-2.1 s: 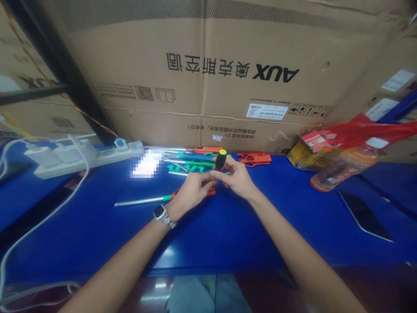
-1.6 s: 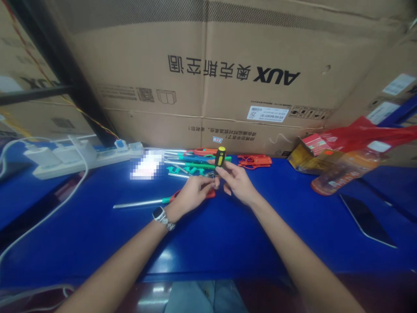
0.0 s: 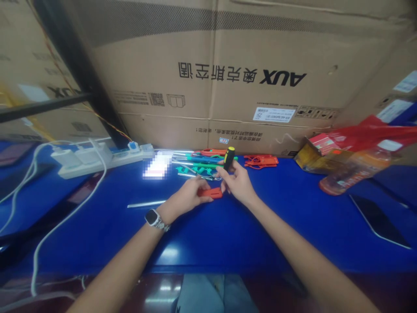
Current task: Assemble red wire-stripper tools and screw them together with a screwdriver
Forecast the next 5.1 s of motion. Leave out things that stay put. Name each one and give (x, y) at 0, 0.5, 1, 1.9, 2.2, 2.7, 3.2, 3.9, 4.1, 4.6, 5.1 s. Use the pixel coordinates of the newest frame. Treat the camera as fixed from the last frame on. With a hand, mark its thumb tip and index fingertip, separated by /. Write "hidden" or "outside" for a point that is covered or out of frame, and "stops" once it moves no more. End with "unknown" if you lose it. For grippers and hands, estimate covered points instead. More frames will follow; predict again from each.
black and yellow screwdriver: (227, 165) (232, 170) (223, 168) (238, 192) (238, 195) (238, 201) stops
assembled red tool with long metal tube: (195, 196) (194, 196) (195, 195) (199, 193) (201, 190) (201, 190) (209, 163) (208, 154) (216, 154) stops
left hand: (212, 200)/(207, 193) (213, 198)/(207, 195) (213, 198)/(207, 195) (199, 200)/(207, 192) (202, 197)/(207, 188) (207, 197)/(205, 196) (205, 165)/(208, 161) (202, 161)/(205, 150) (214, 162)/(216, 150) (215, 158)/(210, 150) (210, 159)/(203, 151)
right hand: (217, 169)/(220, 165) (216, 170)/(225, 172) (214, 174)/(221, 174) (232, 192)/(245, 200) (220, 202)/(217, 185) (218, 197)/(223, 198) (226, 170)/(223, 168) (210, 164)/(208, 150) (218, 163)/(217, 150) (222, 162)/(220, 151) (218, 159)/(220, 149)

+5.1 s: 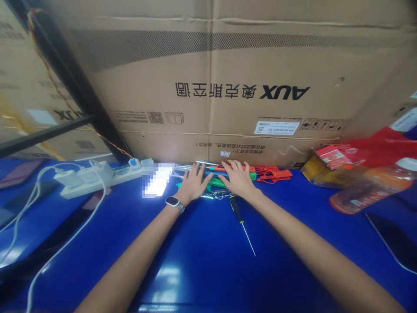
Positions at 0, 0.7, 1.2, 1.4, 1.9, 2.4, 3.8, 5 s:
black and yellow screwdriver: (240, 221) (240, 221) (238, 211) (235, 213) (239, 223) stops
assembled red tool with long metal tube: (220, 168) (228, 169) stops
orange-red handle shell half: (274, 173) (274, 173) (274, 173) (274, 173) (276, 172) (261, 171) (218, 185) (219, 187)
red handle shell half: hidden hidden hidden hidden (283, 175) (284, 176) (284, 180) (205, 225)
left hand: (212, 175)/(205, 165) (207, 179)/(202, 169) (215, 206)/(218, 202) (219, 199)/(221, 196) (268, 178)/(266, 174) (265, 173)/(263, 175) (270, 185)/(271, 182) (201, 202)/(203, 199)
right hand: (220, 174)/(221, 162) (218, 179)/(214, 169) (237, 212)/(239, 208) (237, 210)/(239, 207) (278, 189)/(274, 184) (287, 184)/(290, 183) (279, 192)/(277, 187) (229, 193)/(228, 192)

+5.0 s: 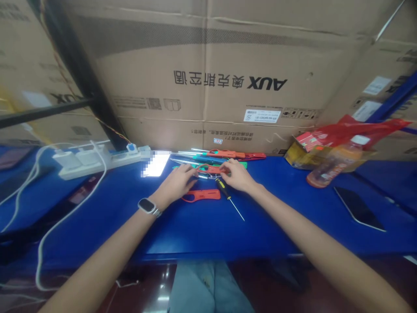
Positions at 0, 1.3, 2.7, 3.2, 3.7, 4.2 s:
metal tube with wired igniter: hidden (188, 167) (190, 148) (183, 175) (180, 184) (180, 187)
left hand: (196, 180)/(197, 178) (187, 167)/(192, 168) (199, 149)/(199, 148) (187, 176)/(188, 175) (183, 187)/(183, 187) (184, 189)/(183, 187)
right hand: (221, 173)/(220, 172) (216, 172)/(212, 172) (201, 161)/(201, 160) (213, 179)/(208, 175) (216, 184)/(205, 177) (204, 192)/(205, 191)

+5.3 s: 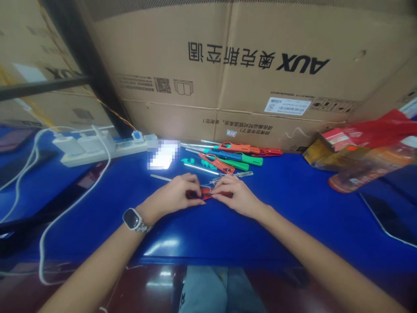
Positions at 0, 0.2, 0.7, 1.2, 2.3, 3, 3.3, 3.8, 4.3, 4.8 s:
metal tube with wired igniter: (168, 179) (168, 178) (167, 178) (167, 176) (168, 175) (173, 176) (176, 177) (166, 175) (166, 174) (163, 179)
left hand: (205, 203)/(200, 200) (205, 202)/(196, 199) (207, 200)/(202, 195) (202, 191)/(202, 195) (200, 191)/(199, 197) (203, 200)/(200, 199) (203, 205)/(205, 192) (200, 185)/(200, 186) (200, 184)/(201, 185) (198, 186)/(198, 191)
right hand: (213, 196)/(210, 196) (212, 196)/(208, 197) (216, 201)/(207, 194) (216, 202)/(204, 191) (212, 205)/(206, 190) (213, 204)/(209, 188) stops

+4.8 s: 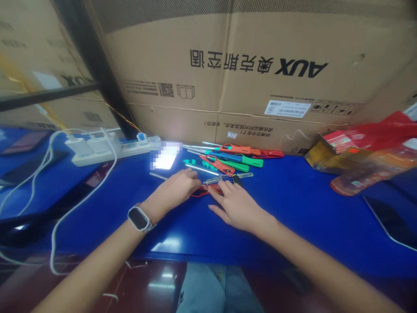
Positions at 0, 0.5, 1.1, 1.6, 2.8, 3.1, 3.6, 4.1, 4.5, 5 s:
metal tube with wired igniter: (165, 178) (162, 179) (168, 181) (165, 180) (169, 175) (171, 174) (174, 174) (171, 179) (165, 168) (165, 168)
left hand: (199, 185)/(199, 190) (193, 187)/(203, 189) (204, 197)/(207, 197) (205, 196)/(204, 198) (205, 195)/(207, 197) (204, 197)/(209, 196) (203, 197)/(209, 193) (204, 193)/(208, 191) (199, 158)/(201, 160) (199, 164)/(202, 164)
right hand: (210, 206)/(209, 188) (210, 206)/(208, 188) (217, 196)/(209, 189) (212, 180)/(206, 179) (211, 185)/(208, 185) (213, 189)/(210, 191) (214, 196)/(211, 189) (211, 205)/(211, 186) (215, 189)/(216, 186) (215, 166)/(216, 170)

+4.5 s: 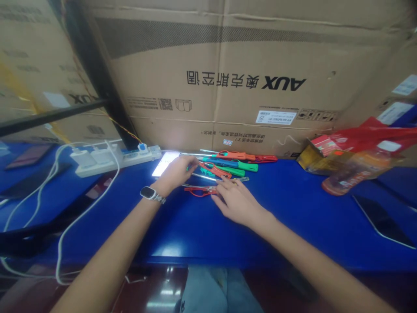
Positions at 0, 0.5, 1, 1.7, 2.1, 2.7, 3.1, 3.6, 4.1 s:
small teal plastic trigger: (204, 170) (204, 171) (210, 179) (216, 173) (209, 175) (207, 179) (202, 186) (198, 190) (196, 190)
left hand: (197, 166)/(199, 167) (197, 171)/(200, 172) (211, 182)/(213, 174) (217, 177)/(217, 173) (210, 178)/(213, 176) (207, 179)/(209, 177) (199, 187)/(202, 185) (196, 187)/(197, 189) (193, 187)/(195, 191)
right hand: (213, 194)/(214, 192) (213, 172)/(214, 176) (212, 179)/(214, 182) (212, 181)/(212, 187) (212, 175)/(215, 180) (207, 178)/(211, 179) (204, 186)/(204, 185) (211, 188)/(206, 182) (210, 190)/(204, 188)

